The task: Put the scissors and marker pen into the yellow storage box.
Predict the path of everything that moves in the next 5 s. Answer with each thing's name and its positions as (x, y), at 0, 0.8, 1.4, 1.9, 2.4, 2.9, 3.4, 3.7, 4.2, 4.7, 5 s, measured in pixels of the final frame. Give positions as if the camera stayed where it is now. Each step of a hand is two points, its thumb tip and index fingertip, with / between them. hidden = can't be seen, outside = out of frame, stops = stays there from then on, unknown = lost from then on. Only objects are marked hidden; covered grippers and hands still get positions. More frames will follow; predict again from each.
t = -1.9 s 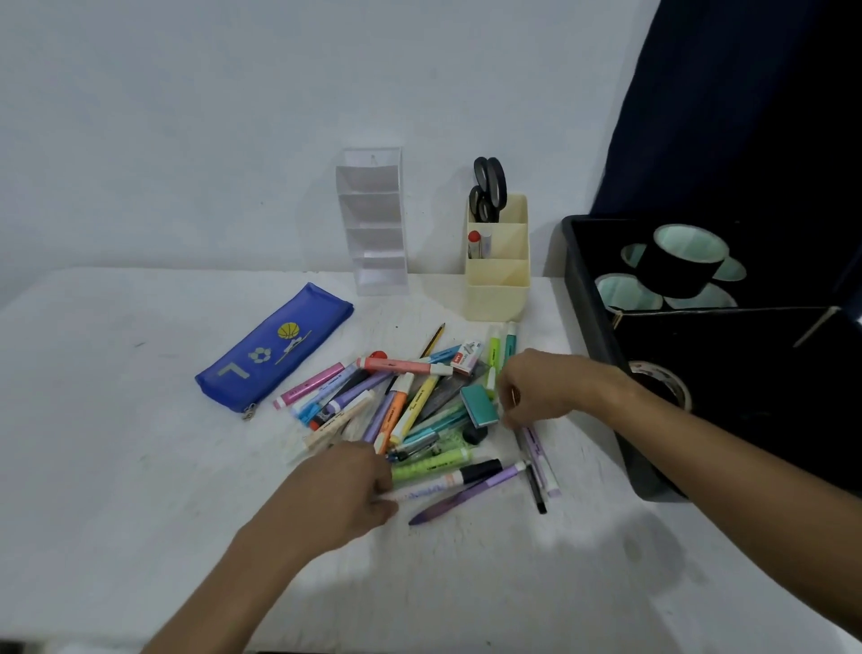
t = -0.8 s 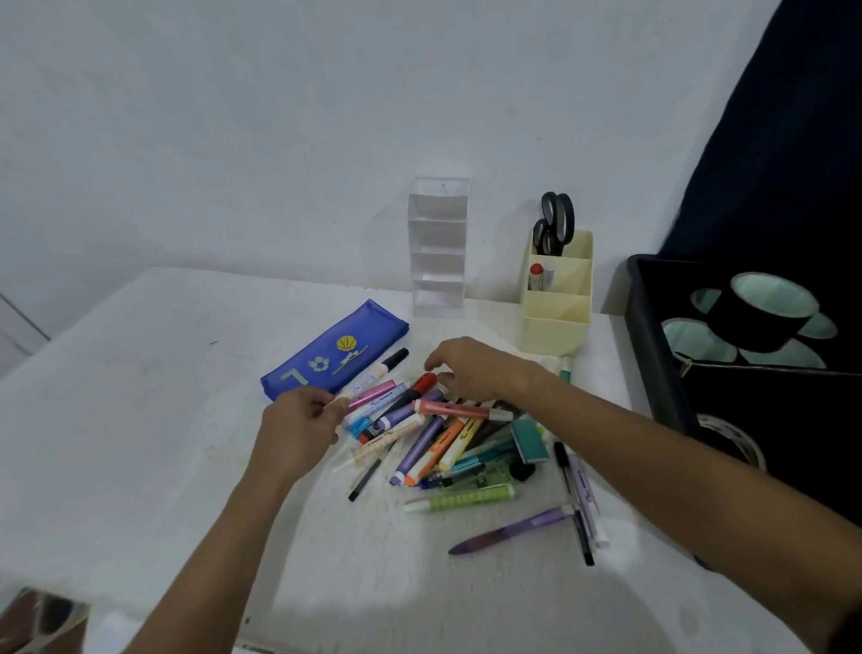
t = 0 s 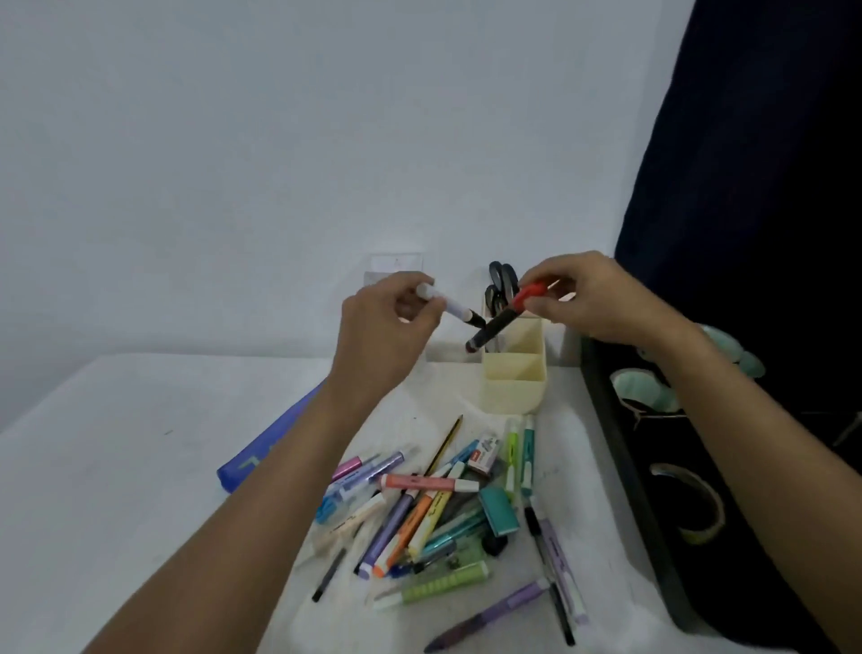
white marker with black cap: (451, 306) (514, 327) (514, 340) stops
black marker with red cap: (505, 317) (536, 332) (527, 338) stops
clear pen with black ends: (335, 566) (335, 566) (335, 566) (335, 566) (345, 539) (360, 420) (498, 330) (499, 355) (495, 368) stops
clear pen with black ends: hidden hidden hidden (420, 490) (403, 492) (431, 424) (525, 338) (516, 360) (504, 369) stops
coral pink highlighter: (428, 483) (428, 483) (428, 483) (428, 483) (428, 483) (428, 483) (428, 483) (428, 483) (428, 483) (429, 467) (420, 464)
orange highlighter: (403, 535) (403, 535) (403, 535) (403, 535) (403, 535) (403, 535) (403, 535) (403, 535) (403, 535) (403, 535) (369, 545)
yellow highlighter: (434, 516) (434, 516) (434, 516) (434, 516) (434, 516) (434, 516) (434, 516) (434, 516) (434, 516) (434, 516) (424, 492)
left hand: (439, 298)/(438, 291) (521, 329)/(521, 319) (404, 412)/(408, 394) (349, 568)/(334, 549) (333, 552)/(329, 544) (349, 410)/(350, 392) (490, 315)/(499, 299) (496, 343)/(504, 332) (492, 366)/(499, 343) (443, 505)/(439, 483) (421, 499)/(420, 480)
right hand: (524, 304)/(514, 292) (539, 332)/(535, 307) (481, 415)/(472, 405) (440, 458)/(432, 456) (420, 466)/(407, 466) (442, 388)/(432, 386) (544, 308)/(532, 303) (527, 345)/(512, 343) (506, 365)/(494, 345) (477, 505)/(469, 502) (481, 526)/(482, 523)

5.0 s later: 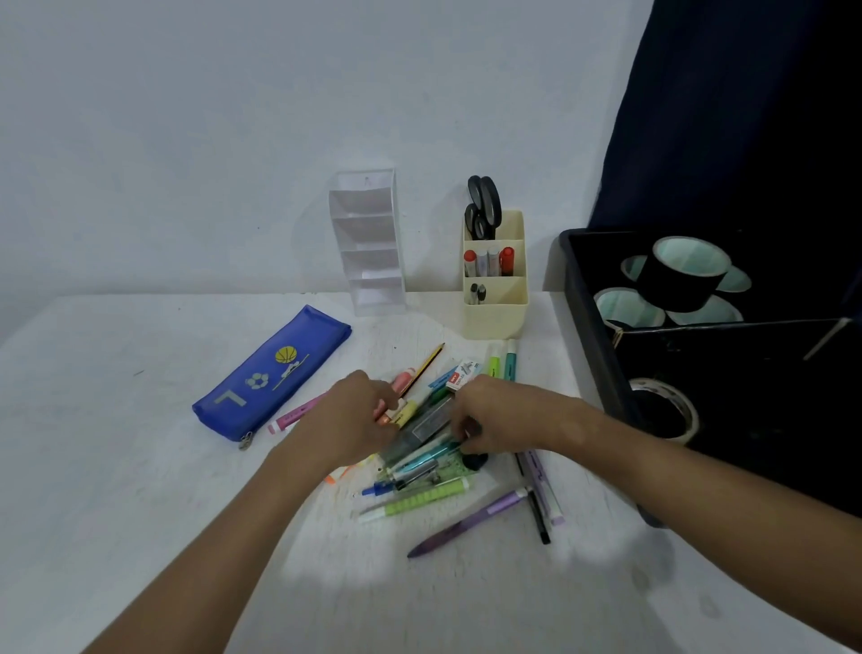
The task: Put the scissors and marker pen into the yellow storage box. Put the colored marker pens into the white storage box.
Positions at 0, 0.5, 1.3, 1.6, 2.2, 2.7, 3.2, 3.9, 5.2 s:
clear pen with black ends: (420, 471) (433, 463) (429, 419) (421, 361) (501, 266) (496, 285) (492, 290) stops
dark pen with black cap: (532, 494) (527, 484) (542, 483) (515, 441) (522, 264) (511, 284) (506, 290) stops
pale blue highlighter: (321, 412) (321, 412) hidden hidden hidden hidden hidden hidden (306, 424)
coral pink highlighter: (395, 388) (363, 397) stops
orange highlighter: (346, 468) hidden hidden (363, 440) stops
left hand: (400, 424)/(398, 406) (431, 476)/(428, 460) (408, 394)/(408, 408) (412, 327)/(414, 341) (508, 241)/(502, 249) (509, 288)/(506, 284) (495, 295)/(501, 274) (449, 301)/(456, 270) (279, 418)/(282, 427)
right hand: (460, 445)/(461, 443) (511, 435)/(521, 419) (499, 425)/(514, 415) (498, 375)/(505, 380) (527, 240)/(526, 236) (513, 285)/(507, 274) (513, 290)/(508, 278) (509, 300)/(508, 287) (309, 408)/(307, 410)

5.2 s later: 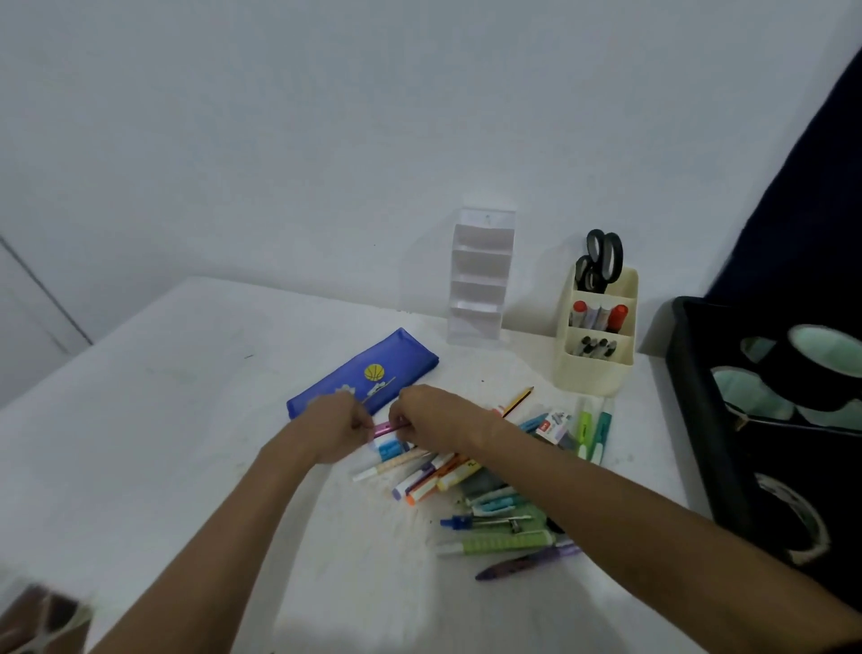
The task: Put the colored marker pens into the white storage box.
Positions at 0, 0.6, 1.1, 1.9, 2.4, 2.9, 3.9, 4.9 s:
magenta highlighter: (387, 427) (384, 360) (442, 204) (451, 237) stops
pale blue highlighter: (392, 438) (390, 387) (494, 213) (466, 239) (465, 239) (467, 238) (466, 231) (464, 243)
left hand: (369, 427)/(369, 436) (366, 343)/(378, 361) (442, 203)/(440, 216) (461, 233)/(460, 248) (462, 240)/(459, 245) (460, 239)/(455, 249) (456, 239)/(458, 243) (459, 238)/(459, 242)
right hand: (399, 424)/(395, 425) (395, 388)/(391, 387) (503, 223)/(499, 211) (467, 243)/(455, 237) (464, 240)/(453, 240) (467, 240)/(454, 235) (470, 238)/(458, 240) (474, 251)/(458, 252)

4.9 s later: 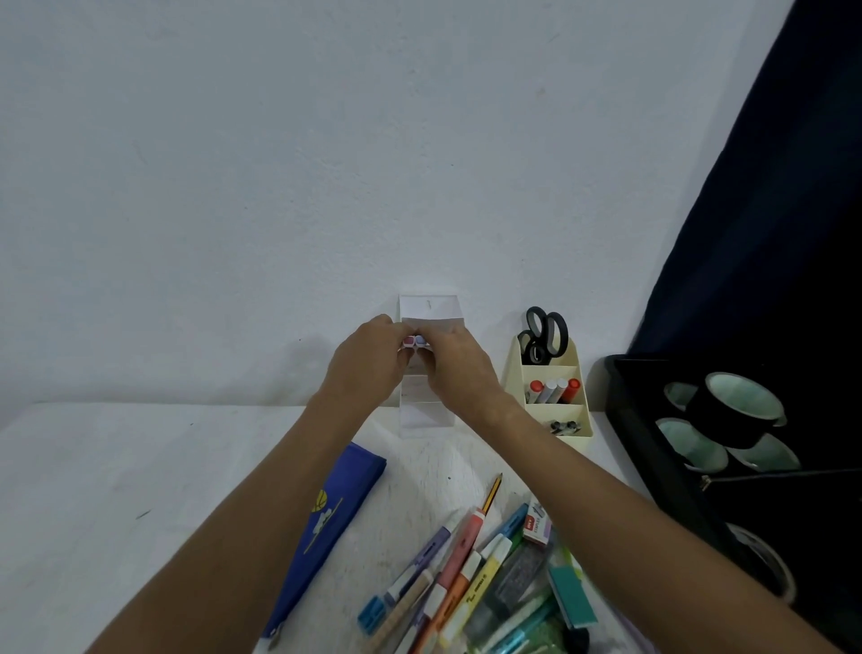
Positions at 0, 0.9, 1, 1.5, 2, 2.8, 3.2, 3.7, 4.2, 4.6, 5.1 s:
beige highlighter: (400, 614) (400, 614) (400, 614) (398, 610) (379, 449) (430, 271) (432, 318) (432, 343) stops
coral pink highlighter: (458, 553) (458, 553) (457, 558) (447, 560) (468, 443) (473, 320) (460, 328) (448, 343) stops
left hand: (411, 335)/(409, 336) (394, 549)/(394, 525) (384, 588)/(382, 572) (396, 644)/(390, 612) (404, 483)/(383, 382) (448, 290)/(436, 267) (440, 322)/(438, 330) (422, 350)/(420, 350) (437, 339)/(435, 328) (434, 337)/(422, 336) (429, 342)/(424, 331)
right hand: (427, 344)/(409, 347) (458, 519)/(442, 507) (471, 534)/(457, 524) (477, 534)/(458, 529) (514, 429)/(496, 421) (472, 311)/(476, 336) (459, 331)/(460, 343) (442, 346)/(425, 336) (446, 343)/(427, 325) (443, 342)/(425, 325) (451, 348)/(427, 326)

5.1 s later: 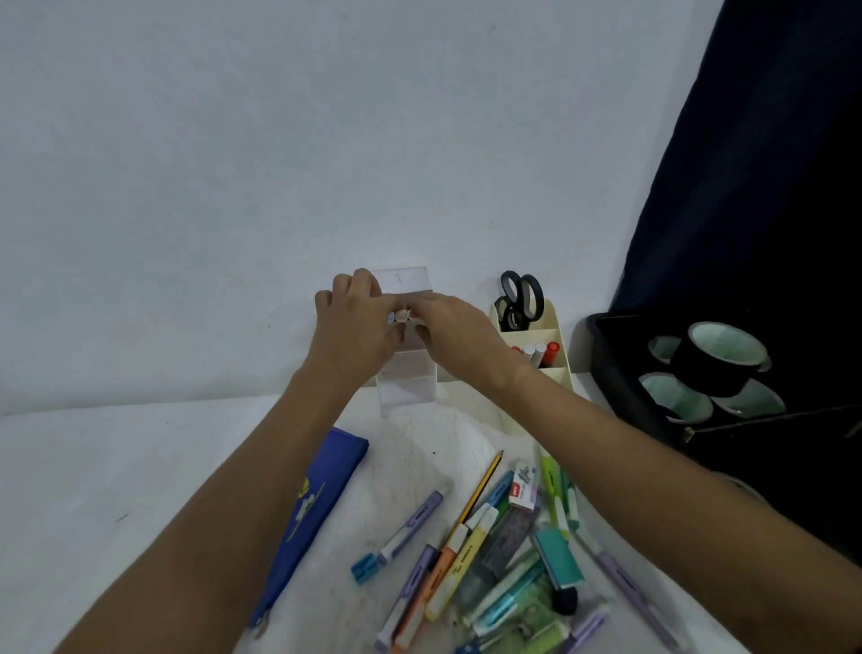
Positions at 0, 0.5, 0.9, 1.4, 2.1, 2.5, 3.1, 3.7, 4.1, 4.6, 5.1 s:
lavender highlighter: (412, 526) (412, 526) (394, 529) (378, 456) (371, 339) (375, 351) stops
purple highlighter: (408, 595) (408, 595) (397, 642) (398, 523) (424, 342) (415, 340) (396, 349) stops
orange highlighter: (432, 585) (432, 585) (432, 585) (432, 585) (432, 585) (432, 585) (432, 585) (432, 585) (432, 585) (432, 585) (432, 641)
yellow highlighter: (462, 565) (462, 565) (462, 565) (462, 565) (462, 565) (462, 565) (462, 565) (462, 565) (462, 565) (462, 565) (454, 599)
left hand: (398, 318)/(393, 308) (402, 511)/(394, 485) (381, 545)/(383, 531) (357, 452)/(365, 437) (373, 336)/(377, 332) (380, 343)/(377, 337) (388, 347)/(378, 351) (381, 346)/(378, 345) (383, 348)/(381, 345) (410, 469)/(405, 452) (428, 643)/(407, 630)
right hand: (424, 323)/(396, 302) (435, 521)/(420, 508) (416, 588)/(405, 575) (419, 497)/(408, 493) (421, 331)/(417, 321) (410, 345)/(406, 328) (392, 355)/(386, 340) (392, 355)/(387, 343) (396, 357)/(389, 345) (448, 456)/(433, 447) (452, 605)/(431, 576)

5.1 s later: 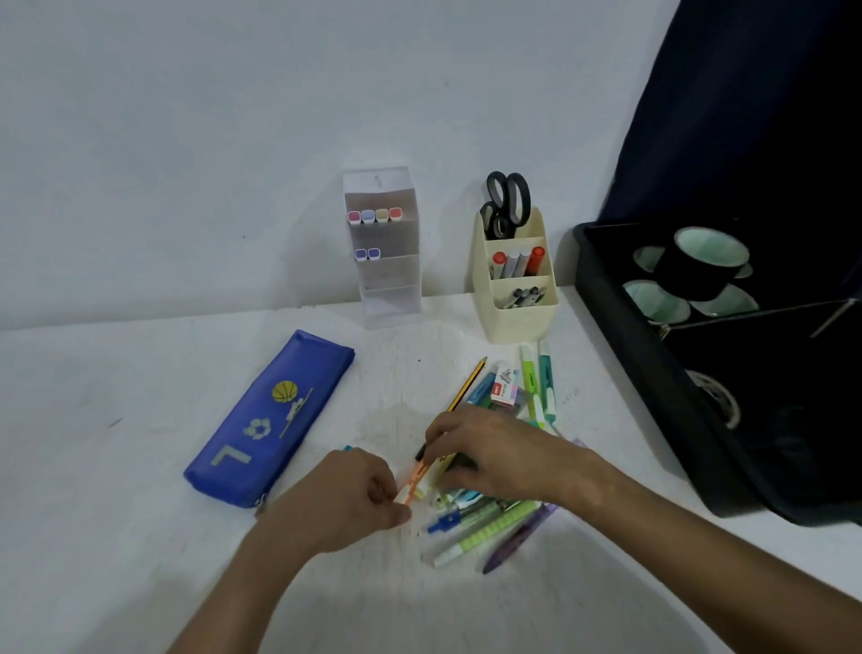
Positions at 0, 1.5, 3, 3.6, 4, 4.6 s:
orange highlighter: (414, 480) (386, 253) hidden (386, 252) stops
yellow highlighter: (438, 473) (401, 248) hidden (399, 251) stops
bright blue highlighter: (481, 390) (481, 390) (481, 390) (478, 391) (467, 390) (453, 383)
left hand: (414, 510)/(396, 502) (392, 243)/(398, 234) (397, 267)/(391, 243) (470, 398)/(471, 381) (444, 398)/(441, 399) (432, 388)/(428, 382)
right hand: (436, 479)/(416, 457) (397, 251)/(395, 231) (408, 275)/(386, 229) (499, 397)/(490, 387) (484, 416)/(475, 420) (539, 360)/(534, 360)

